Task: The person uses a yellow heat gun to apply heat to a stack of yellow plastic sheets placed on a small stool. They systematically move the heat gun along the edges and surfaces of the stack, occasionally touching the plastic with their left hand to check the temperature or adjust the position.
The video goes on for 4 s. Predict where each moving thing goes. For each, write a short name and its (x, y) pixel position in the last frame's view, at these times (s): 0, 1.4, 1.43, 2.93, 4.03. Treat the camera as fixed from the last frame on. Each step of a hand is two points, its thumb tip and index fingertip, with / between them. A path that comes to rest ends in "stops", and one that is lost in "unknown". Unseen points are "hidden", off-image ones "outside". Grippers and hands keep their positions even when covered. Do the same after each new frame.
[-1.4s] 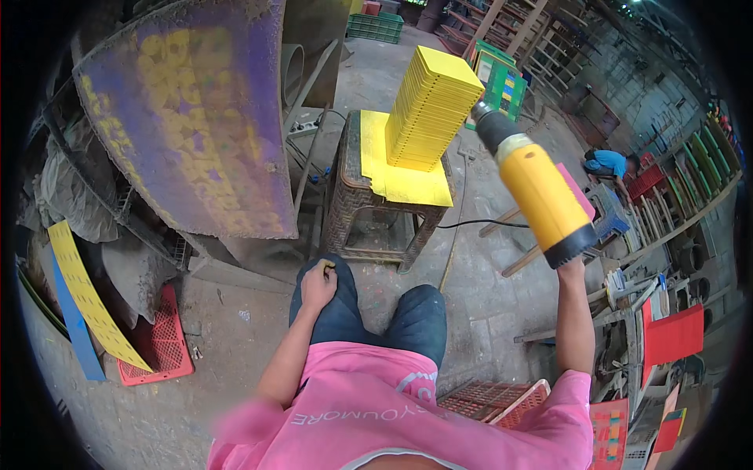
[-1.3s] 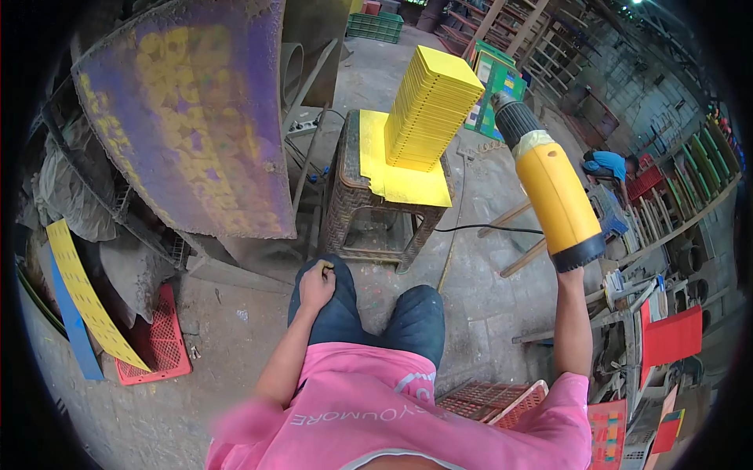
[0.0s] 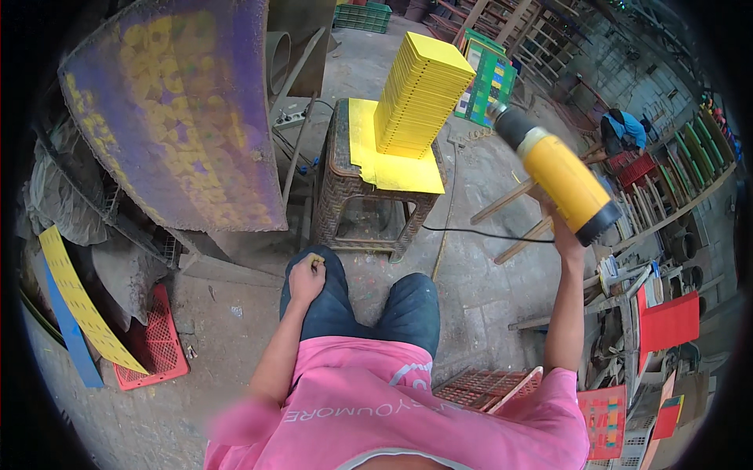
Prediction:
yellow heat gun: (560, 176) (499, 227) (494, 232) (455, 202) (507, 245)
right hand: (546, 205)/(555, 189) (502, 257)/(505, 236) (503, 265)/(505, 243) (447, 229)/(456, 215) (478, 257)/(486, 256)

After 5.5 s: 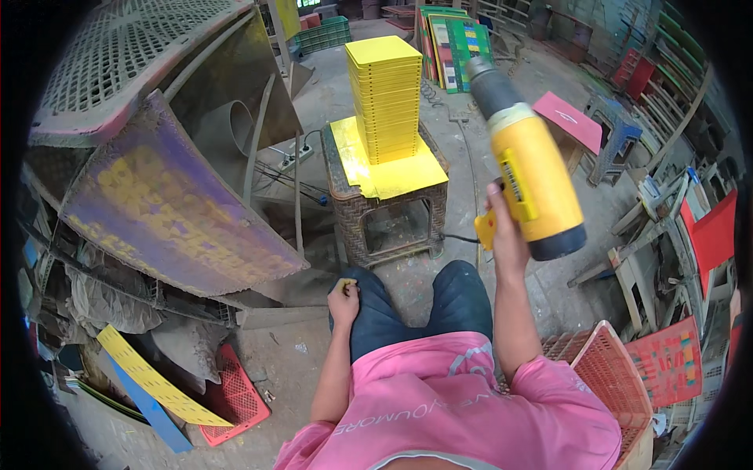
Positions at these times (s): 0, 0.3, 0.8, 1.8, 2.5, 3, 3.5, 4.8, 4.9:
yellow heat gun: (531, 168) (461, 221) (498, 178) (466, 177) (447, 205) (496, 204) (469, 213) (431, 218) (449, 205)
right hand: (488, 189)/(492, 188) (450, 250)/(461, 233) (457, 207)/(470, 188) (446, 209)/(461, 192) (440, 238)/(447, 219) (470, 232)/(479, 224) (452, 240)/(463, 229) (430, 252)/(439, 236) (440, 238)/(450, 225)

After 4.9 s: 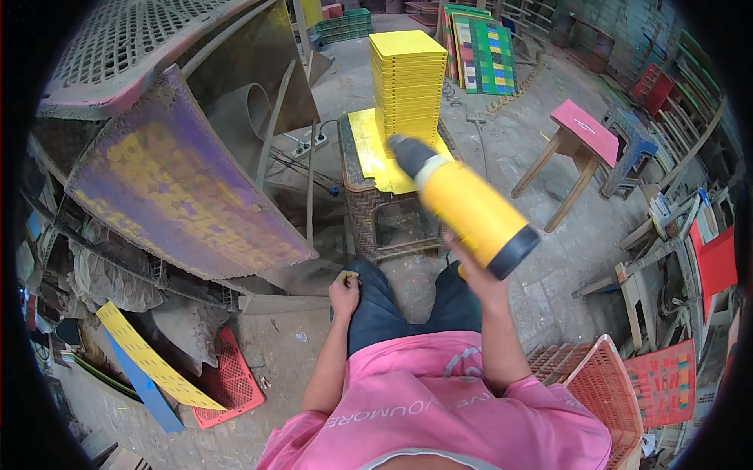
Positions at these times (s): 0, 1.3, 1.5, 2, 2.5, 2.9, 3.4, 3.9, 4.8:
yellow heat gun: (466, 206) (462, 172) (531, 150) (493, 177) (520, 163) (523, 160) (543, 176) (479, 200) (503, 190)
right hand: (454, 238)/(465, 226) (458, 199)/(472, 185) (499, 177)/(512, 170) (485, 212)/(500, 189) (493, 197)/(510, 174) (496, 194)/(512, 173) (515, 202)/(531, 189) (480, 231)/(492, 205) (500, 217)/(513, 199)

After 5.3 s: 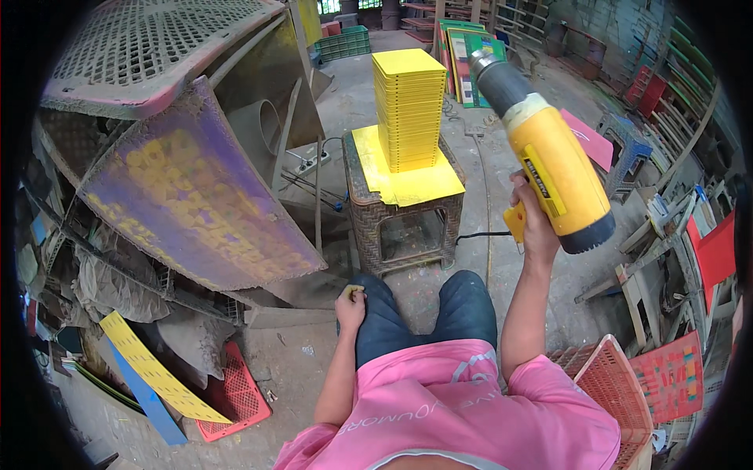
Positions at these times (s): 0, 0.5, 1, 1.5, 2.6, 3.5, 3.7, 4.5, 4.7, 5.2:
yellow heat gun: (551, 161) (499, 173) (525, 180) (573, 172) (563, 157) (500, 130) (507, 155) hidden hidden hidden
left hand: (358, 291)/(361, 289) (358, 291)/(362, 289) (373, 281)/(371, 272) (427, 174)/(398, 141) (416, 187)/(415, 200) (552, 269)/(496, 277) (542, 262)/(495, 270) (532, 262)/(502, 271) (531, 262)/(494, 266) (529, 283)/(502, 281)
right hand: (514, 182)/(519, 173) (496, 205)/(507, 183) (520, 205)/(533, 188) (548, 200)/(552, 195) (560, 168)/(563, 178) (520, 133)/(510, 135) (530, 153)/(515, 149) unknown

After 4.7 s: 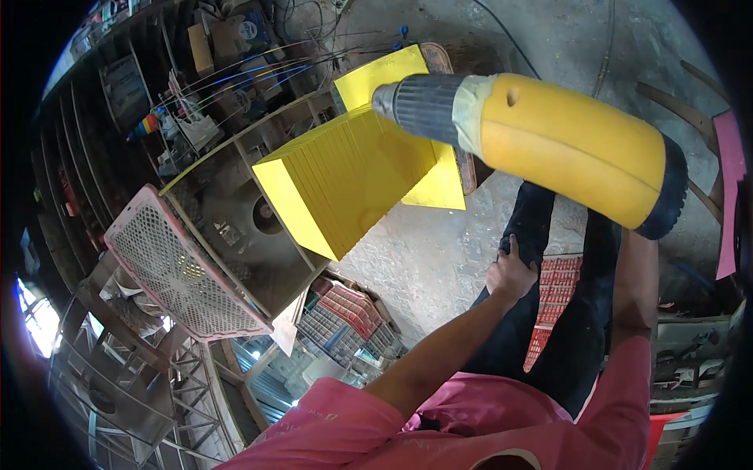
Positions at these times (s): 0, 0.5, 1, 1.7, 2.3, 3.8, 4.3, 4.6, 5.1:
yellow heat gun: hidden hidden hidden (543, 207) (535, 106) (566, 112) (547, 220) (538, 151) (533, 129)

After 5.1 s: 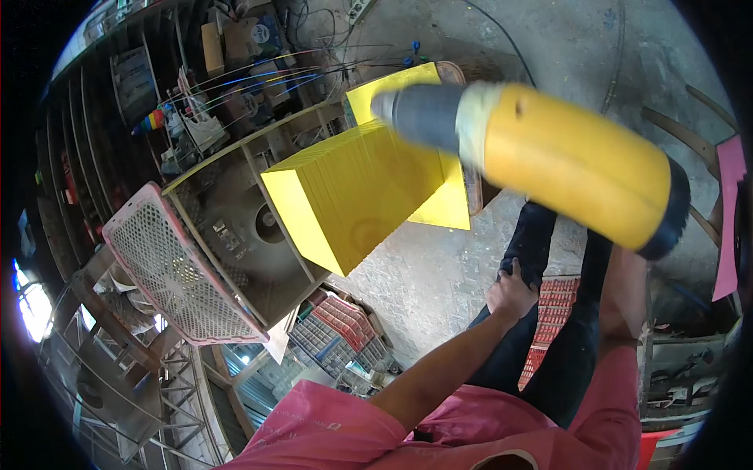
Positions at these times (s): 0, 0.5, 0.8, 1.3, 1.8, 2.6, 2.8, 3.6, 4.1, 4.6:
yellow heat gun: (547, 155) (551, 245) (554, 129) (580, 258) (566, 199) (650, 58) hidden hidden outside (238, 8)
left hand: (531, 286)/(513, 259) (532, 287)/(515, 268) (531, 287)/(513, 259) (532, 287)/(516, 266) (533, 285)/(516, 259) (538, 262)/(520, 248) (525, 240)/(517, 229) (538, 186)/(543, 184) outside outside/(510, 0)
right hand: (575, 233)/(564, 195) (579, 241)/(572, 211) (593, 188)/(604, 148) (631, 239)/(647, 206) (609, 225)/(606, 184) (614, 119)/(630, 93) (657, 58)/(651, 32) unknown

